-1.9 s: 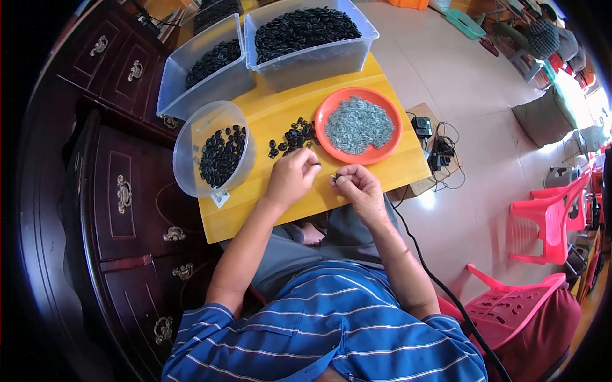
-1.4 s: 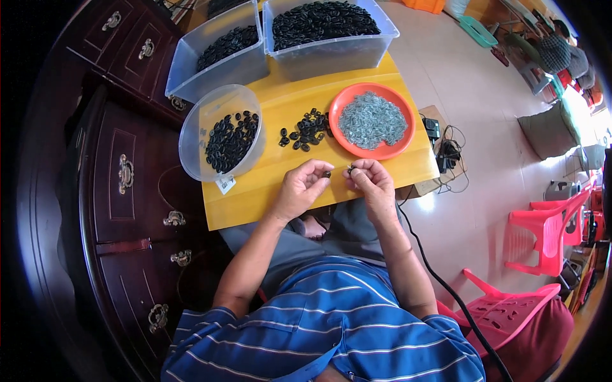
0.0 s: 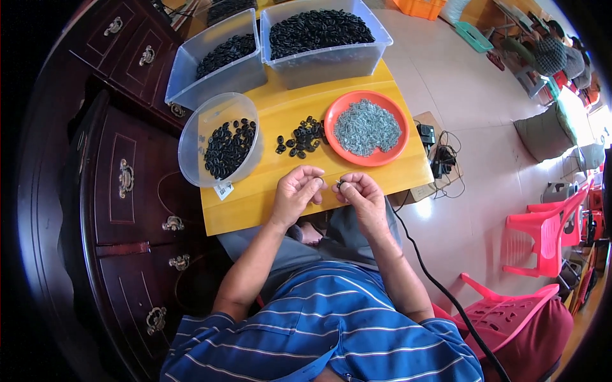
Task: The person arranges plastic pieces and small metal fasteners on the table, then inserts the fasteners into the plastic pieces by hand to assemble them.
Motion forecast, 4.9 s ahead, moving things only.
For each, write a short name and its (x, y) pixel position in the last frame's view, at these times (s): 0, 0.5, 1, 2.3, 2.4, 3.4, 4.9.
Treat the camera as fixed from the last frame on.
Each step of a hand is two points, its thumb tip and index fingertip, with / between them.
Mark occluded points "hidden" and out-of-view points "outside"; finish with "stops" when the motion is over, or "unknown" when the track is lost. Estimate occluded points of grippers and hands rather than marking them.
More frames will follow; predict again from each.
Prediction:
black oval plastic piece: (339, 184) (353, 168) (347, 172) (335, 188) (336, 188) (339, 188) (341, 188)
black oval plastic piece: (321, 181) (353, 208) (352, 212) (331, 188) (331, 188) (337, 188) (338, 187)
left hand: (319, 181)/(321, 174) (350, 206)/(354, 201) (349, 217)/(356, 208) (329, 196)/(335, 181) (329, 196)/(335, 182) (342, 197)/(345, 172) (341, 194)/(343, 182)
right hand: (344, 185)/(343, 180) (358, 171)/(356, 165) (353, 175)/(350, 170) (339, 191)/(338, 185) (339, 191)/(338, 186) (345, 187)/(339, 188) (349, 185)/(343, 189)

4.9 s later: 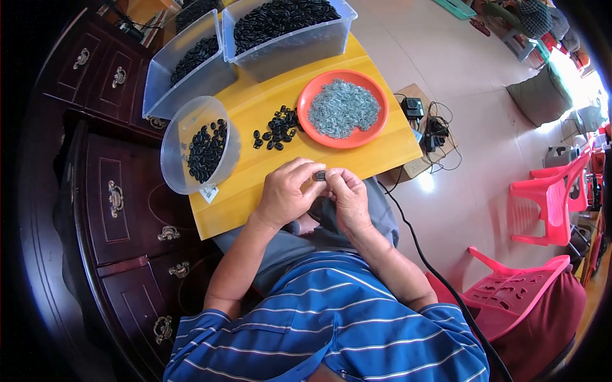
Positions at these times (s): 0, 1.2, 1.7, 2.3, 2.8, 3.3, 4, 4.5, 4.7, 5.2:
black oval plastic piece: hidden hidden hidden (307, 156) hidden hidden (339, 178) (360, 176) stops
left hand: (322, 182)/(322, 170) (271, 152)/(269, 131) (302, 150)/(295, 134) (308, 159)/(305, 156) (310, 179)/(306, 179) (312, 207)/(310, 202) (345, 163)/(346, 149) (355, 151)/(355, 136) (350, 151)/(351, 139) (342, 146)/(342, 140)
right hand: (330, 172)/(325, 176) (322, 160)/(318, 147) (342, 155)/(344, 139) (332, 168)/(327, 161) (340, 169)/(335, 164) (335, 172)/(331, 170) (345, 178)/(340, 175) (363, 178)/(357, 171) stops

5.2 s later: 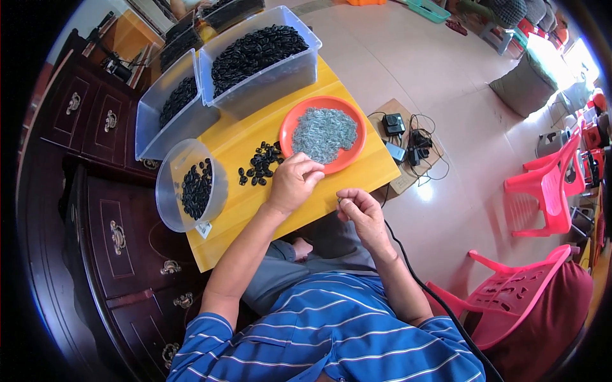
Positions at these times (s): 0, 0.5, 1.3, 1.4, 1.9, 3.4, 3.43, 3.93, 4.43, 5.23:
black oval plastic piece: (339, 201) (336, 200) (332, 202) (331, 201) hidden hidden hidden hidden (285, 207) (275, 218)
left hand: (322, 175)/(321, 169) (319, 166)/(315, 165) (316, 153)/(317, 143) (316, 154)/(317, 144) (313, 208)/(317, 195) (295, 214)/(292, 204) (295, 214)/(293, 204) (284, 211)/(279, 207) (280, 211)/(274, 205) (271, 222)/(264, 215)
right hand: (344, 200)/(339, 194) (341, 201)/(335, 195) (337, 201)/(330, 197) (335, 199)/(329, 197) (321, 208)/(318, 210) (335, 189)/(336, 183) (331, 195)/(331, 189) (300, 210)/(296, 205) (289, 210)/(287, 207) (280, 221)/(276, 216)

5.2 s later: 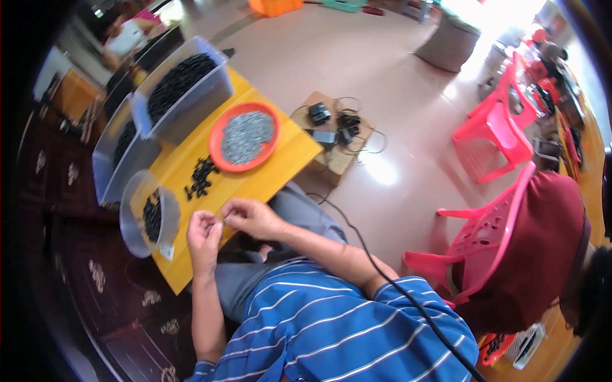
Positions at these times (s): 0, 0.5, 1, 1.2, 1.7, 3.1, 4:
black oval plastic piece: (223, 219) (234, 223) (234, 228) (235, 228) (236, 227) (234, 196) (233, 197)
small metal fastener: hidden hidden (232, 230) (232, 231) (234, 227) (231, 197) (230, 198)
black oval plastic piece: hidden hidden hidden hidden hidden (212, 196) (220, 206)
left hand: (219, 223)/(212, 218) (226, 226)/(218, 218) (228, 230)/(220, 223) (228, 232)/(220, 224) (231, 231)/(225, 224) (212, 199)/(211, 192) (223, 211)/(221, 204)
right hand: (227, 220)/(223, 217) (238, 221)/(237, 213) (238, 226)/(238, 219) (239, 229)/(239, 220) (240, 228)/(242, 222) (237, 194)/(233, 191) (236, 194)/(234, 191)

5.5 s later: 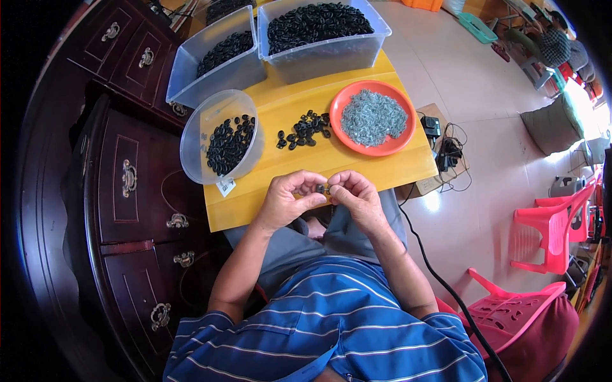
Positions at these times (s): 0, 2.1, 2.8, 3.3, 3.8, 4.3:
black oval plastic piece: (328, 189) (329, 184) (329, 184) (328, 182) (318, 178) (319, 177)
black oval plastic piece: (319, 189) (326, 184) (327, 184) (325, 182) (316, 178) (317, 177)
left hand: (324, 199)/(324, 183) (329, 192)/(331, 177) (327, 190)/(330, 178) (329, 189)/(332, 175) (319, 184)/(324, 172) (320, 183)/(326, 169)
right hand: (332, 188)/(331, 184) (337, 182)/(330, 186) (336, 181)/(330, 186) (336, 179)/(329, 183) (325, 175)/(320, 180) (325, 172)/(319, 178)

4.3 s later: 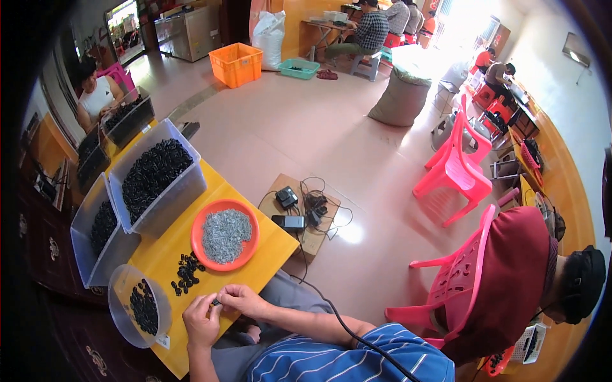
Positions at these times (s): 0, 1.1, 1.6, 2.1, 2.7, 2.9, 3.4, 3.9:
left hand: (218, 306)/(214, 295) (203, 293)/(202, 288) (166, 301)/(169, 295) (113, 297)/(109, 286) outside (229, 379)/(219, 381) (225, 358)/(219, 360) (227, 364)/(220, 366)
right hand: (218, 296)/(218, 301) (214, 298)/(216, 305) (225, 296)/(225, 300) (225, 296)/(227, 301) (227, 296)/(228, 299) stops

